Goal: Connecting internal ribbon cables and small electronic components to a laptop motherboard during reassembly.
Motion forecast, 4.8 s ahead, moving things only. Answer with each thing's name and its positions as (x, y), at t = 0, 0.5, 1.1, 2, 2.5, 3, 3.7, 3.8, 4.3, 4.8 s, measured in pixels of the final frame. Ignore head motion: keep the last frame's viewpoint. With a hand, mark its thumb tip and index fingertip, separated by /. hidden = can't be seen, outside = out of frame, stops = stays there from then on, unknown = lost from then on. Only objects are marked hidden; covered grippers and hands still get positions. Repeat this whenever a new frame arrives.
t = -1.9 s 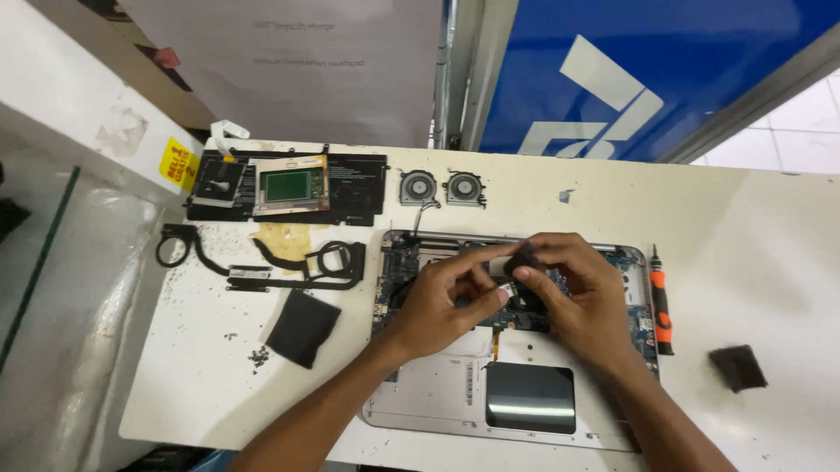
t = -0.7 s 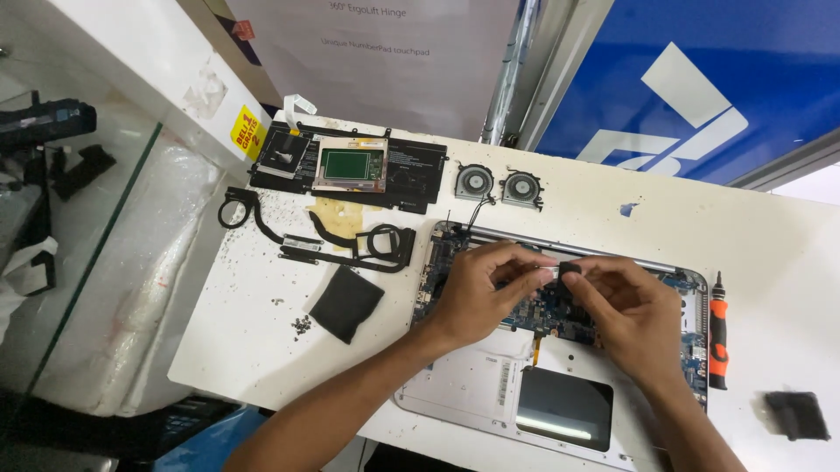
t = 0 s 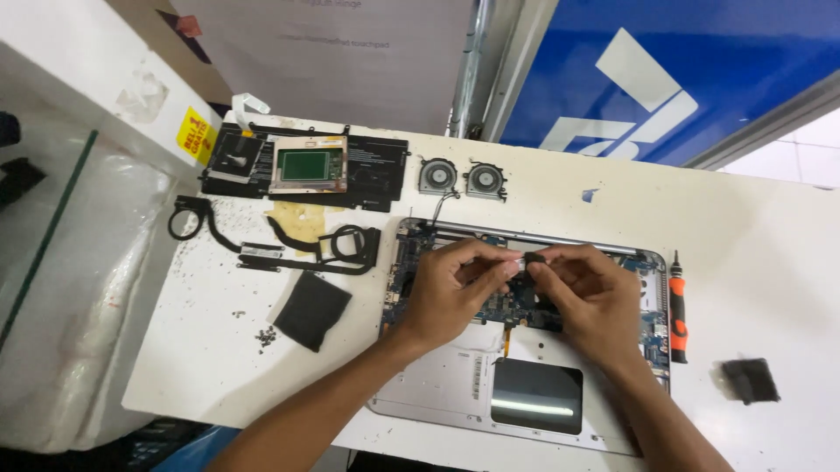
small circuit card with white label: (518, 264) (527, 267) (527, 268) (527, 268) (529, 275) (529, 275) (528, 273) (528, 268) (530, 275) (533, 278)
small black sponge piece: (533, 261) (541, 263) (540, 261) (542, 258) (540, 266) (539, 268) (547, 251) (546, 264) stops
left hand: (513, 269)/(519, 256) (521, 271)/(527, 258) (519, 274)/(526, 262) (521, 274)/(527, 262) (525, 278)/(530, 266) (525, 280)/(530, 269) (522, 278)/(526, 267) (518, 274)/(522, 263) (525, 281)/(530, 269) (527, 282)/(531, 270)
right hand: (535, 273)/(542, 256) (540, 273)/(540, 257) (539, 269)/(540, 256) (541, 268)/(545, 256) (535, 271)/(539, 259) (535, 274)/(539, 262) (550, 263)/(551, 250) (544, 273)/(549, 261) (548, 269)/(551, 259) (552, 269)/(555, 259)

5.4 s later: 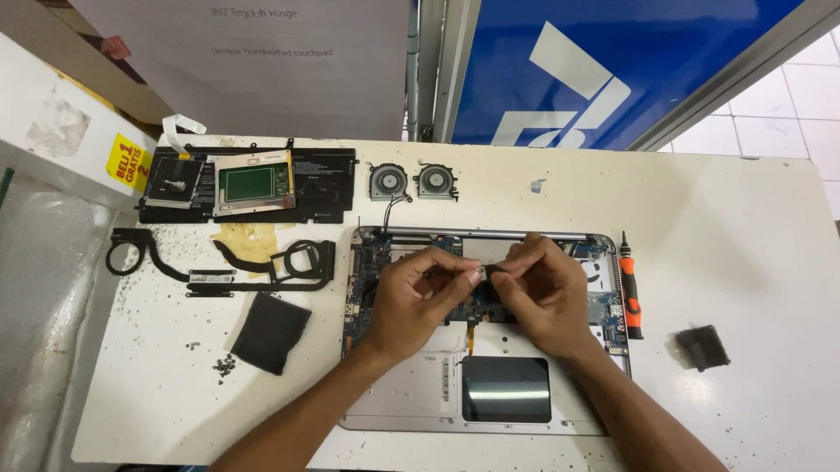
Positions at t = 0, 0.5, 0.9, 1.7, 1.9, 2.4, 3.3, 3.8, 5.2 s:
small black sponge piece: (495, 270) (495, 268) (490, 253) (492, 252) (496, 267) (503, 269) (496, 270) (502, 271) (514, 237)
right hand: (494, 275)/(500, 270) (498, 268)/(501, 265) (495, 258)/(497, 253) (499, 259)/(500, 256) (496, 269)/(499, 269) (504, 269)/(508, 267) (496, 269)/(503, 268) (503, 272)/(508, 270) (520, 241)/(526, 234)

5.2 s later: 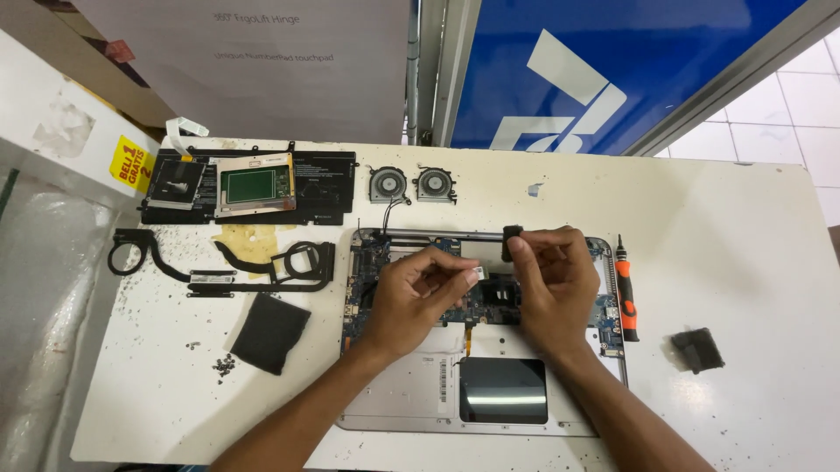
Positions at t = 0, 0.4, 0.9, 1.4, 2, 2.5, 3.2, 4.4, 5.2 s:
small circuit card with white label: (475, 273) (466, 271) (461, 263) (471, 265) (473, 270) (475, 280) (473, 283) (476, 286) (476, 293)
small black sponge piece: (512, 239) (499, 251) (474, 270) (487, 264) (493, 267) (490, 276) (485, 288) (482, 303) (496, 288)
left hand: (474, 281)/(476, 266) (469, 282)/(467, 265) (466, 272)/(460, 255) (473, 279)/(466, 256) (475, 283)/(475, 265) (479, 288)/(480, 273) stops
right hand: (517, 243)/(523, 236) (502, 255)/(502, 242) (476, 278)/(477, 262) (488, 275)/(486, 258) (495, 272)/(490, 257) (491, 278)/(487, 269) (483, 290)/(477, 282) (478, 302)/(475, 296) (492, 292)/(491, 280)

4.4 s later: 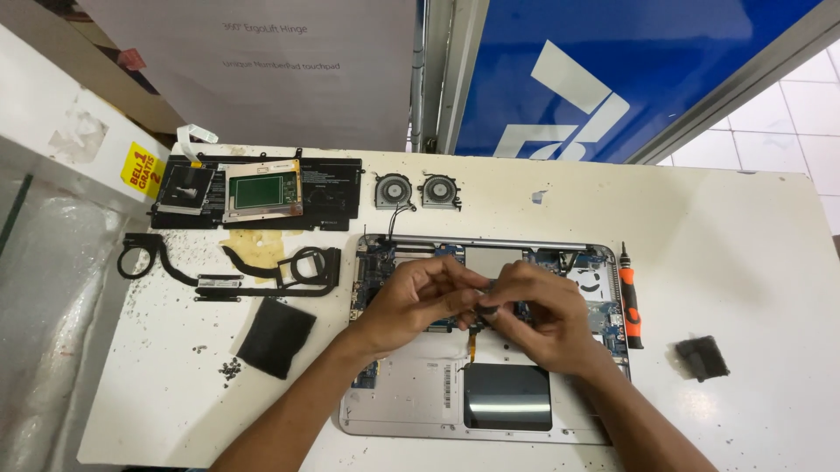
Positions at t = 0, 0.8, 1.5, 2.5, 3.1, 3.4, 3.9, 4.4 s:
small circuit card with white label: (480, 291) (481, 299) (480, 295) (481, 279) (466, 272) (467, 280) stops
small black sponge piece: (487, 308) (501, 294) (495, 298) (498, 282) (497, 272) (484, 279) stops
left hand: (475, 298)/(485, 285) (474, 297)/(483, 284) (476, 299)/(486, 284) (479, 290)/(482, 271) (472, 283)/(462, 268) (478, 291)/(460, 274) (475, 289)/(455, 277) (477, 293)/(456, 279)
right hand: (483, 307)/(480, 301) (497, 298)/(496, 286) (491, 297)/(487, 289) (496, 286)/(495, 275) (498, 280)/(496, 270) (484, 287)/(482, 277) stops

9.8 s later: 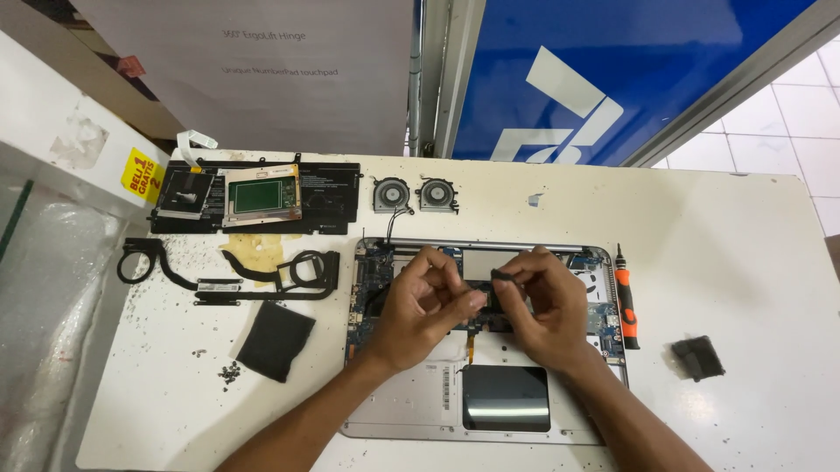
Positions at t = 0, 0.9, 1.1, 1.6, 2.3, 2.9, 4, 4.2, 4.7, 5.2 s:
small black sponge piece: (500, 275) (500, 282) (494, 290) (511, 277) (493, 286) (493, 286) (500, 284) (498, 279) (492, 286) (490, 295)
right hand: (499, 283)/(499, 274) (498, 286)/(499, 282) (490, 297)/(496, 290) (508, 282)/(510, 275) (494, 287)/(495, 282) (494, 287)/(492, 284) (499, 289)/(500, 287) (499, 286)/(498, 280) (494, 290)/(494, 284) (488, 301)/(491, 293)

